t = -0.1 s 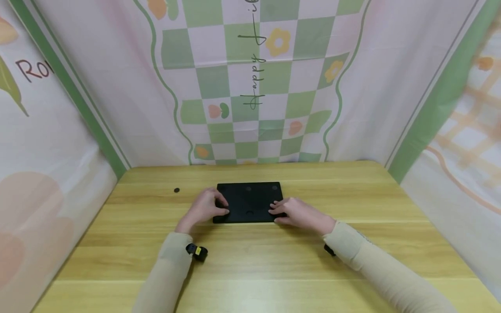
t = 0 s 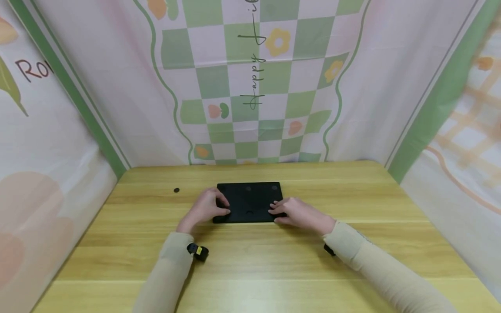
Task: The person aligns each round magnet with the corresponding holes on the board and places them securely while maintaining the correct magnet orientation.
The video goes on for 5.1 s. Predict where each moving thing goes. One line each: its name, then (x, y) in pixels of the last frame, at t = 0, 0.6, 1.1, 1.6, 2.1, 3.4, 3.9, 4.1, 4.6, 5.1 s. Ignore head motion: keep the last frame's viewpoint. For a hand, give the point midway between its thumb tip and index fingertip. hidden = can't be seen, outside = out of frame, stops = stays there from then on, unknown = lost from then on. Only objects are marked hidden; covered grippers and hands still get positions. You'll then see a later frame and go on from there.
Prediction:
small round black magnet: (229, 209) (235, 209) (241, 209) (245, 209) (249, 211) stops
left hand: (240, 210) (246, 210) (251, 211) (255, 211) (259, 212) stops

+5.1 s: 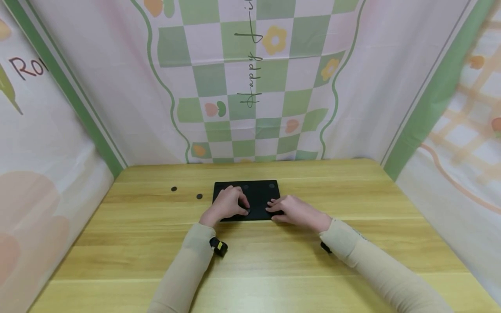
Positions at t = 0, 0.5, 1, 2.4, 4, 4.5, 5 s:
left hand: (259, 212) (259, 212) (259, 212) (234, 202) (217, 197) stops

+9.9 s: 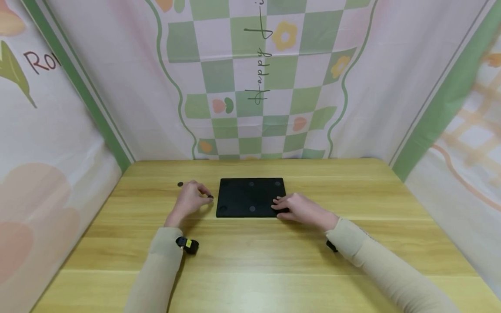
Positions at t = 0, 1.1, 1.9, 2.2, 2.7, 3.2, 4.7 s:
small round black magnet: (211, 197) (217, 201) (222, 203) (223, 204) stops
left hand: (222, 198) (228, 201) (233, 204) (234, 205) stops

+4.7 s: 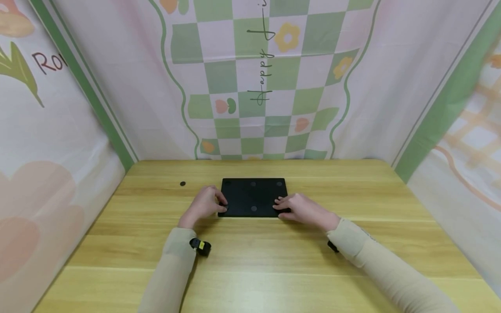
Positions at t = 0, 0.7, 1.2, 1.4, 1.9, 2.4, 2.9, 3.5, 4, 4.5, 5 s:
left hand: (238, 208) (237, 207) (230, 202) (227, 199) (221, 196) (214, 194) (209, 192) (203, 188) (198, 186) (196, 184) (195, 184)

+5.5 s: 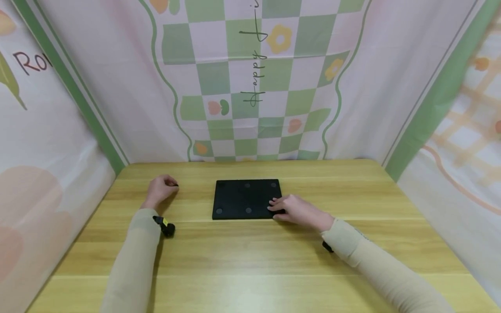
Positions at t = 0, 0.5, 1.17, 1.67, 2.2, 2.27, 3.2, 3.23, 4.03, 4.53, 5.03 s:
small round black magnet: (176, 185) (176, 185) (176, 186) (176, 186) (177, 186) (177, 186) (179, 184) (179, 184) (183, 183) (188, 182) (192, 182)
left hand: (188, 186) (187, 186) (187, 186) (187, 186) (187, 186) (187, 186) (189, 186) (189, 186) (194, 184) (198, 183) (203, 183)

